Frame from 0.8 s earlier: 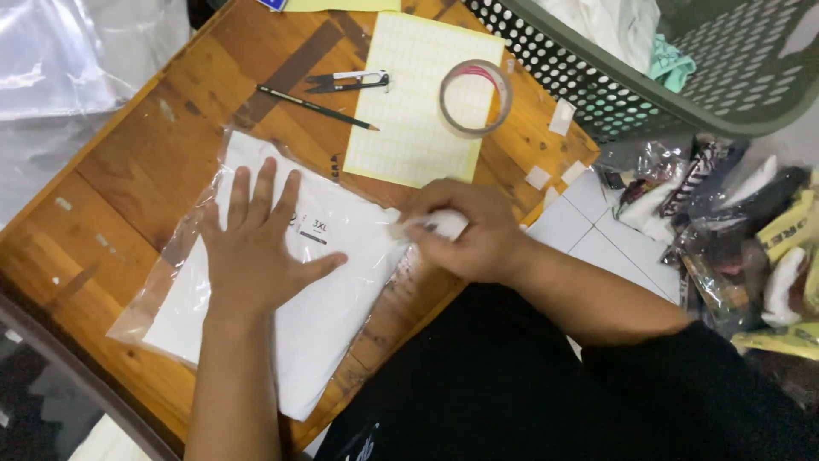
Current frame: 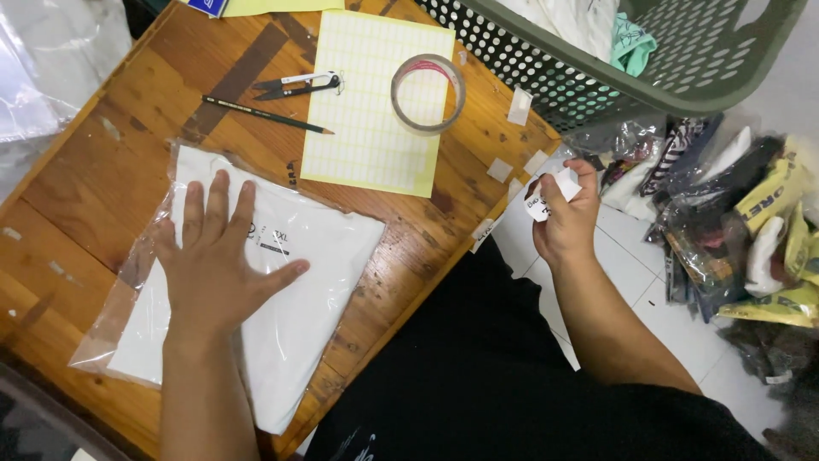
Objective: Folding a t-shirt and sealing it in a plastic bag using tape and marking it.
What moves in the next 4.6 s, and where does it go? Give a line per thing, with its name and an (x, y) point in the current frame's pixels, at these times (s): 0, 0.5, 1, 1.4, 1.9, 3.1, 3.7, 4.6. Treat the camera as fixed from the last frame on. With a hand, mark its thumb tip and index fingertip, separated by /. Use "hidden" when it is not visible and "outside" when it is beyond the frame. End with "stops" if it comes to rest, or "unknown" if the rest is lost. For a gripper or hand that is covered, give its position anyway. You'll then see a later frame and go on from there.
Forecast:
folded white t-shirt in clear plastic bag: (251, 282) (251, 282) (251, 282) (251, 282) (248, 297) (237, 270) (113, 266) (220, 280)
small white paper size label: (553, 193) (539, 192) (518, 204) (523, 200) (506, 208) stops
left hand: (306, 264)/(248, 183) (305, 264)/(249, 184) (302, 267)/(244, 187) (298, 267)/(245, 187) (287, 253)/(202, 198) (149, 372)/(148, 354) outside/(79, 344) (176, 331)/(160, 294)
right hand: (545, 175)/(567, 167) (523, 179)/(557, 161) (518, 211)/(511, 189) (521, 209)/(523, 167) (306, 284)/(292, 252) (245, 243)/(233, 200) outside (252, 251)/(239, 228)

